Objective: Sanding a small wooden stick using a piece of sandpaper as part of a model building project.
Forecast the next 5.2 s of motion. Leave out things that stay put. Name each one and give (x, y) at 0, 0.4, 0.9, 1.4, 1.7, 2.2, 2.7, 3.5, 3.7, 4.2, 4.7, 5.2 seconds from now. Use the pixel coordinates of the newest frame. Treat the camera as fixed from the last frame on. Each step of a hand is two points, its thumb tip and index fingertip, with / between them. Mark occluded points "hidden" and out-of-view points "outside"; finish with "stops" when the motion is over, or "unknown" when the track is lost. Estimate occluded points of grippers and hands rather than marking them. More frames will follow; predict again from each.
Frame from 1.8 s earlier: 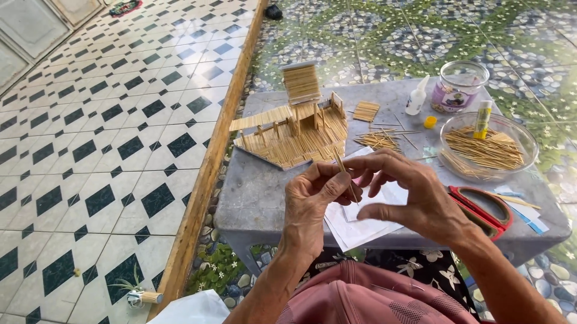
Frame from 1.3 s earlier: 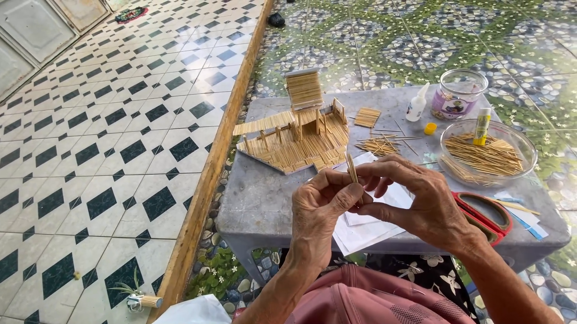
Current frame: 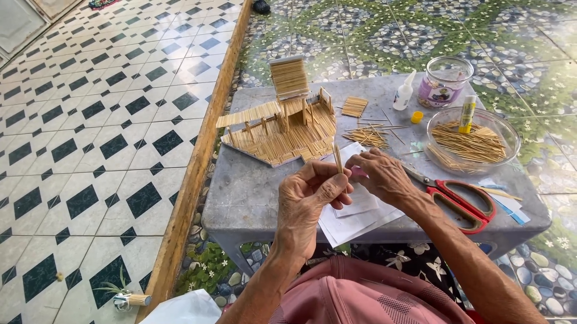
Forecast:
pink sanding block: (359, 172) (365, 132) (370, 140) (382, 135) (381, 140) (370, 142) (350, 171) (354, 164) (382, 137) (355, 168) stops
small bunch of thin wooden sticks: (339, 164) (338, 164) (342, 167) (344, 170) (343, 170) (342, 171) (344, 169) (348, 171) (347, 170) (369, 179) (362, 182) (354, 181)
left hand: (347, 176)/(348, 174) (345, 177)/(345, 173) (348, 183)/(344, 181) (355, 188)/(347, 188) (351, 185)/(353, 187) (350, 188)/(352, 184) (354, 188)/(349, 190) (352, 188)/(356, 184) (350, 188)/(355, 185) (365, 196)/(366, 192) (347, 191)/(350, 187) (342, 187)/(342, 183)
right hand: (353, 179)/(351, 170) (369, 145)/(369, 121) (376, 149)/(377, 131) (387, 148)/(391, 123) (386, 155)/(389, 127) (378, 153)/(376, 131) (364, 178)/(358, 157) (365, 169)/(359, 153) (386, 148)/(388, 125) (352, 168)/(355, 162) (382, 183)/(378, 165) (372, 172)/(372, 171)

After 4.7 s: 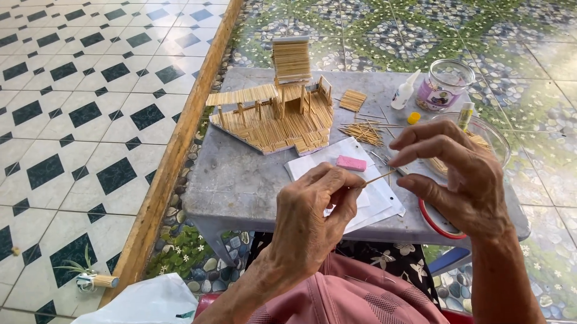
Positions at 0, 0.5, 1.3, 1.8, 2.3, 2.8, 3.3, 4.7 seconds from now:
small bunch of thin wooden sticks: (375, 179) (366, 177) (360, 177) (357, 176) (359, 174) (349, 169) (340, 150) (348, 153)
single thin wooden stick: hidden hidden hidden hidden hidden (380, 156) (400, 154) hidden
left hand: (357, 187)/(362, 184) (352, 183)/(353, 179) (344, 185)/(349, 185) (345, 183)/(349, 179) (346, 179)/(349, 180) (342, 175)/(344, 173) (335, 164)/(335, 162) (341, 166)/(339, 164)
right hand: (397, 183)/(393, 163) (387, 170)/(388, 169) (378, 169)/(375, 169) (379, 165)/(378, 167) (379, 164)/(380, 166) (405, 150)/(410, 150) (413, 146)/(411, 156) (427, 73)/(428, 67)

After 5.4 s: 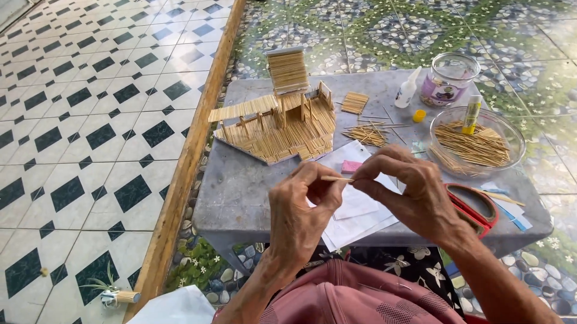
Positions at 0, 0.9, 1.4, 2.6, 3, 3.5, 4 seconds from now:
pink sanding block: (352, 167) (356, 167) (339, 171) (365, 148) (356, 160) (350, 155) (349, 162)
right hand: (354, 185)/(354, 180) (355, 171)/(354, 163) (345, 182)/(346, 166) (366, 158)/(370, 141) (360, 171)/(362, 156) (355, 163)/(360, 150) (353, 169)/(359, 156)

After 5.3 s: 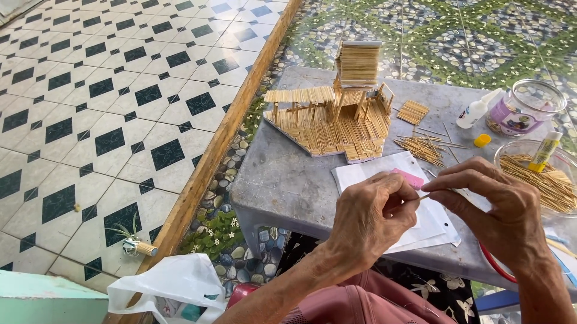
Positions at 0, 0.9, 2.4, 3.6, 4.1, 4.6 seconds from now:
pink sanding block: (408, 179) (408, 179) (420, 172) (409, 178) stops
small bunch of thin wooden sticks: (423, 197) (414, 178) hidden (438, 186) (439, 189) (435, 198)
left hand: (410, 203)/(412, 204) (428, 189)/(422, 189) (426, 198)/(415, 191) (431, 202)/(428, 206) stops
right hand: (432, 198)/(427, 190) (427, 200)/(425, 192) (431, 186)/(438, 168) (438, 188)/(436, 190) (442, 190)/(439, 189) (446, 198)/(448, 199)

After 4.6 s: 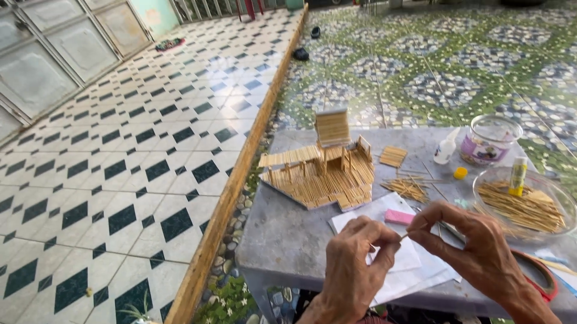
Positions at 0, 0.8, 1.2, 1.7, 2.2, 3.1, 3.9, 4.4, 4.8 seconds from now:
left hand: (398, 244)/(395, 242) (409, 247)/(407, 244) (404, 246)/(404, 240) (370, 223)/(372, 216) (371, 224)/(373, 218) (376, 225)/(379, 221) stops
right hand: (414, 235)/(416, 236) (402, 233)/(409, 239) (420, 224)/(418, 226) (419, 180)/(422, 185) (411, 183)/(408, 183) (405, 191)/(412, 188) (513, 213)/(514, 209) (513, 217)/(518, 214) (502, 214)/(512, 211)

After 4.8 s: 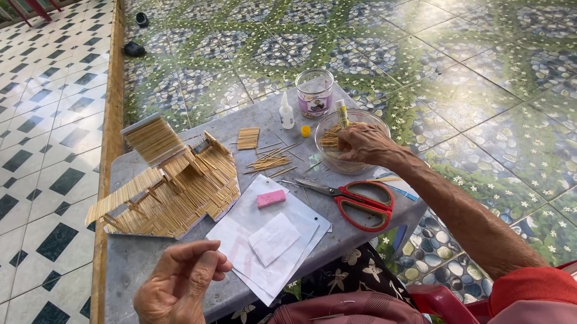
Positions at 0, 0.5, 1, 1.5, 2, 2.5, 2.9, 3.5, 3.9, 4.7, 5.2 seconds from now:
small bunch of thin wooden sticks: hidden hidden hidden hidden hidden (330, 123) (225, 238) (198, 255) (208, 257) (234, 245) (205, 243)
left hand: (213, 253)/(214, 244) (217, 252)/(220, 245) (223, 254)/(225, 246) (227, 252)/(229, 245) (229, 253)/(231, 246) (243, 248)/(245, 242) (230, 252)/(228, 241) (188, 253)/(191, 254) (200, 252)/(201, 252) (242, 257)/(241, 258) (213, 249)/(212, 245)
right hand: (340, 157)/(346, 151) (351, 149)/(349, 151) (343, 147)/(343, 147) (341, 150)/(342, 150) (342, 146)/(342, 149) (333, 130)/(334, 135) (231, 247)/(241, 249) (235, 263)/(228, 249) (228, 277)/(229, 261) (233, 248)/(242, 243) (266, 204)/(264, 197)

